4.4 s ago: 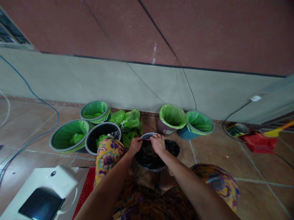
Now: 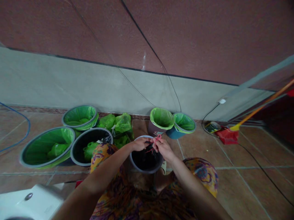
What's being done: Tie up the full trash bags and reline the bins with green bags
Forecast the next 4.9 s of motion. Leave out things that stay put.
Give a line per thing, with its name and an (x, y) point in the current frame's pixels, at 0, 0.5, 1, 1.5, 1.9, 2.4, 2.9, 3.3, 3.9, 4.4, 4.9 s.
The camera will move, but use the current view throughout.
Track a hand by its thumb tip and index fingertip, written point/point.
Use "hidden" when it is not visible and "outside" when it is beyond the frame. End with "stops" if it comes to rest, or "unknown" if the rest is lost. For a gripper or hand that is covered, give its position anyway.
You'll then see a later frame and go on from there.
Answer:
right hand: (153, 138)/(151, 143) (153, 141)/(151, 141) (155, 132)/(154, 130) (151, 149)/(150, 151) (151, 147)/(149, 151) (147, 147)/(148, 147) (151, 143)/(151, 146) (155, 144)/(153, 147) (158, 143)/(157, 149) (153, 141)/(154, 149) (151, 151)/(149, 149)

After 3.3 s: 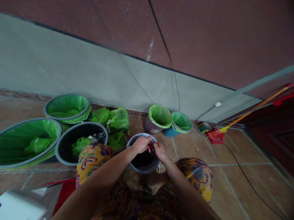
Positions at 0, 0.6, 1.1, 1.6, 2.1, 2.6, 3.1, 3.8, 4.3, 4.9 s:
left hand: (149, 145)/(150, 144) (146, 141)/(144, 145) (152, 150)/(151, 149) (152, 144)/(151, 150) (150, 148)/(150, 146) (147, 143)/(151, 145) (148, 140)/(152, 137) (145, 142)/(149, 142) (141, 158)/(146, 143) (145, 146)/(146, 148)
right hand: (155, 143)/(152, 147) (159, 143)/(157, 149) (155, 141)/(154, 150) (150, 151)/(148, 149) (150, 149)/(150, 153) (151, 144)/(148, 144) (149, 142)/(147, 144) (152, 144)/(152, 147) (153, 152)/(157, 143) (144, 152)/(145, 144)

